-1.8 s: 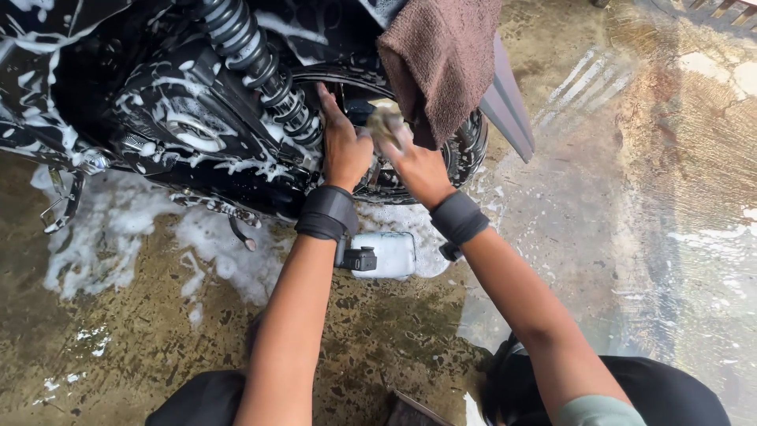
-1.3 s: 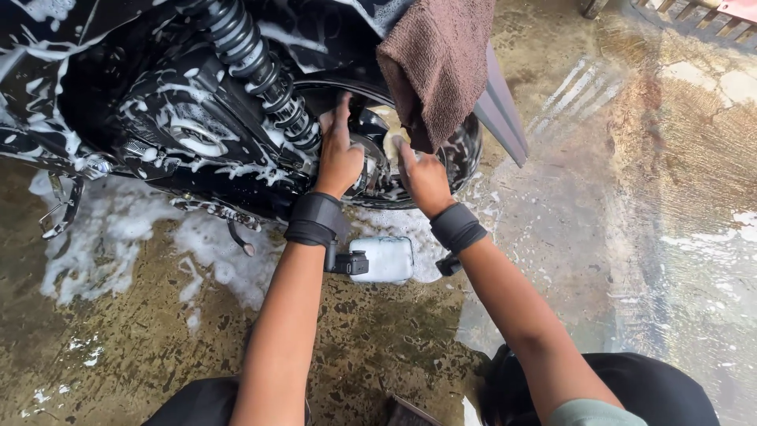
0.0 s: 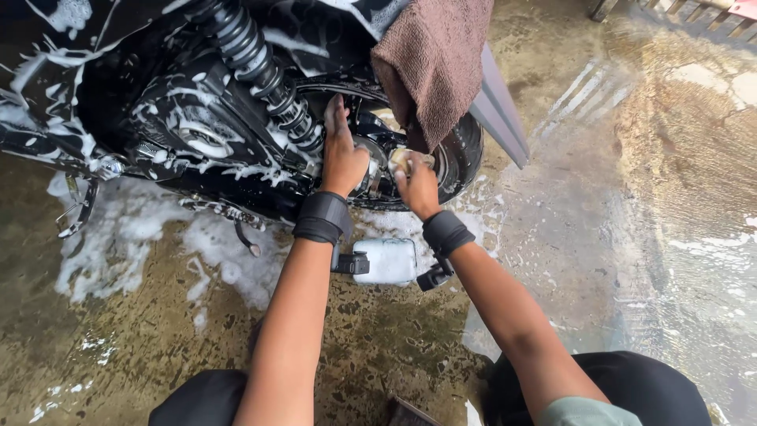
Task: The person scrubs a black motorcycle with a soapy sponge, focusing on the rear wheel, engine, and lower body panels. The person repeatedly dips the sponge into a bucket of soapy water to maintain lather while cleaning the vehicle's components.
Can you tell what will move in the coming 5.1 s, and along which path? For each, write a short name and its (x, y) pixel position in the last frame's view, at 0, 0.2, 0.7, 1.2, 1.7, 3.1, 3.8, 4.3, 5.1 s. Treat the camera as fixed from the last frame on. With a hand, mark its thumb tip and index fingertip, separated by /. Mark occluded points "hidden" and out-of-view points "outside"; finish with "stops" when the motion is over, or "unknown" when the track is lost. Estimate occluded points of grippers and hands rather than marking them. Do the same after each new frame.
soapy yellow sponge: (402, 161) (390, 151) (377, 117) (377, 119) (394, 160) (404, 149) (386, 134) (403, 178) (408, 155)
left hand: (353, 145)/(338, 93) (355, 144)/(341, 92) (355, 145)/(341, 93) (355, 146)/(341, 94) (356, 146)/(350, 94) (355, 141)/(323, 90) (357, 151)/(370, 104) (361, 142)/(366, 109) (365, 141)/(342, 92)
right hand: (399, 167)/(406, 157) (386, 161)/(395, 148) (371, 130)/(369, 106) (374, 132)/(378, 106) (394, 185)/(378, 162) (405, 157)/(412, 143) (395, 158)/(373, 133) (410, 193)/(394, 182) (409, 174)/(403, 151)

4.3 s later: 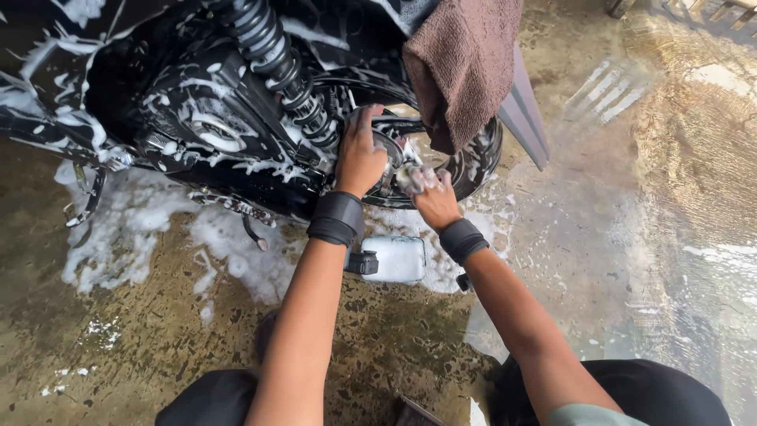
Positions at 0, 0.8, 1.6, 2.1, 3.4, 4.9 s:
soapy yellow sponge: (413, 178) (419, 154) (436, 163) (427, 146) (397, 112) (388, 113)
left hand: (371, 142)/(377, 107) (376, 140)/(352, 89) (374, 136)/(350, 88) (375, 140)/(382, 92) (372, 138)/(356, 86) (370, 136)/(344, 87)
right hand: (420, 192)/(404, 182) (419, 174)/(413, 150) (434, 183)/(431, 175) (430, 169)/(415, 149) (395, 130)/(397, 106) (393, 129)/(396, 113)

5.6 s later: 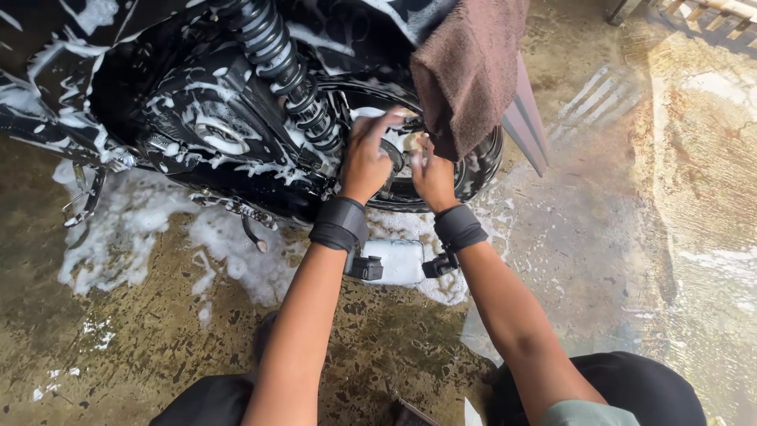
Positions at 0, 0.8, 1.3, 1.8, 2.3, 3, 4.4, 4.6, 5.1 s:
soapy yellow sponge: (415, 144) (419, 131) (414, 144) (408, 146) (395, 119) (446, 192) (437, 193) (438, 180) (439, 188)
left hand: (378, 152)/(396, 112) (379, 151)/(373, 103) (383, 147)/(381, 103) (389, 157)/(406, 111) (371, 181)/(377, 166) (375, 224)/(393, 210) (439, 216)/(416, 183) (446, 205)/(427, 166) (439, 198)/(429, 177)
right hand: (417, 152)/(421, 138) (418, 148)/(428, 133) (402, 153)/(399, 136) (402, 172)/(391, 150) (398, 135)/(399, 121) (447, 214)/(441, 194) (446, 216)/(437, 202) (451, 214)/(444, 194) (478, 171)/(521, 136)

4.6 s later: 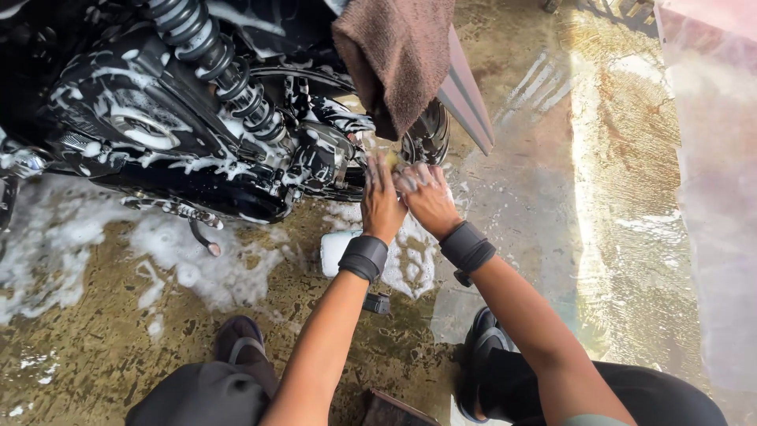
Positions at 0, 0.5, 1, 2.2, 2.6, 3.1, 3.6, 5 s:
soapy yellow sponge: (389, 163) (393, 174) (390, 168) (391, 164) (400, 147) (383, 140) (366, 134) (388, 161)
left hand: (400, 188)/(376, 150) (393, 184)/(382, 163) (389, 173)/(382, 154) (393, 181)/(385, 164) (401, 155)/(391, 143) (391, 132)/(387, 118) (375, 134)/(364, 121) (389, 164)/(387, 155)
right hand: (405, 197)/(397, 177) (428, 152)/(465, 115) (425, 190)/(439, 165) (421, 153)/(452, 120) (420, 163)/(447, 134) (412, 191)/(428, 176) (443, 162)/(448, 140) (429, 135)/(454, 102)

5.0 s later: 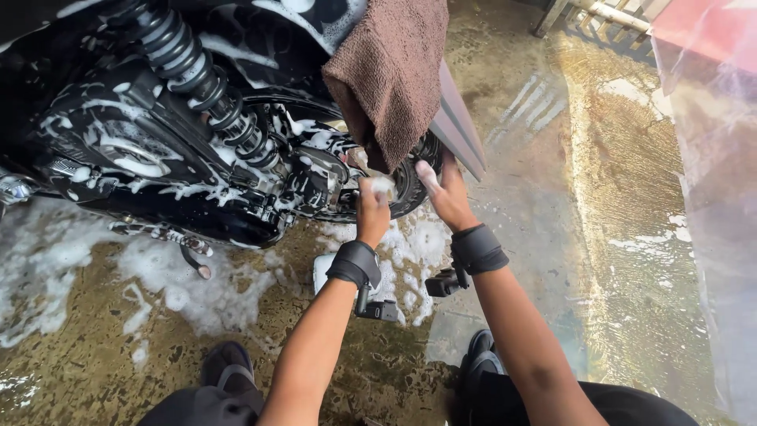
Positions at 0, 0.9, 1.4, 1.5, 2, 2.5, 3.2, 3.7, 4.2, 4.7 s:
soapy yellow sponge: (380, 187) (392, 195) (395, 185) (393, 184) (383, 180) (395, 187) (386, 174) (387, 179) (379, 169) (354, 136)
left hand: (381, 190)/(379, 181) (399, 211)/(386, 180) (396, 188)/(390, 163) (394, 185)/(388, 162) (387, 177)/(390, 166) (395, 194)/(388, 173) (390, 162)/(384, 144) (390, 180)/(384, 163) (381, 160)/(371, 139) (360, 136)/(363, 130)
right hand: (420, 165)/(444, 131) (425, 177)/(448, 150) (428, 169)/(454, 138) (427, 174)/(449, 143) (408, 225)/(426, 198) (424, 178)/(451, 138) (425, 180)/(447, 155) (436, 186)/(445, 170) (445, 161)/(446, 140) (445, 169)/(449, 146)

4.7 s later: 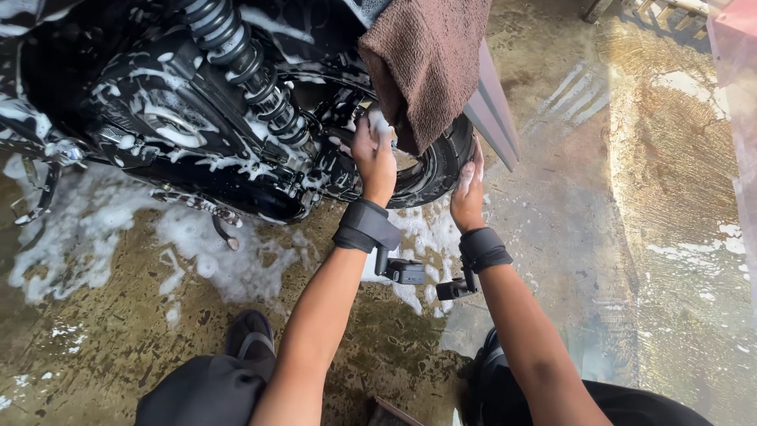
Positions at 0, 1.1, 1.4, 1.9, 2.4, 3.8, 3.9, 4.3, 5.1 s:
soapy yellow sponge: (377, 122) (370, 252) (368, 254) (365, 256) (365, 249) (322, 267) (307, 253) (143, 150) (70, 62)
left hand: (384, 122)/(388, 116) (355, 261)/(368, 245) (343, 265)/(348, 247) (344, 263)/(346, 247) (341, 264)/(345, 249) (308, 286)/(305, 268) (294, 263)/(292, 251) (133, 168)/(138, 135) (75, 119)/(40, 83)
right hand: (470, 162)/(475, 138) (367, 262)/(374, 243) (370, 266)/(360, 243) (367, 258)/(366, 259) (364, 256)/(362, 254) (331, 267)/(333, 262) (310, 260)/(322, 254) (173, 163)/(158, 125) (90, 98)/(68, 56)

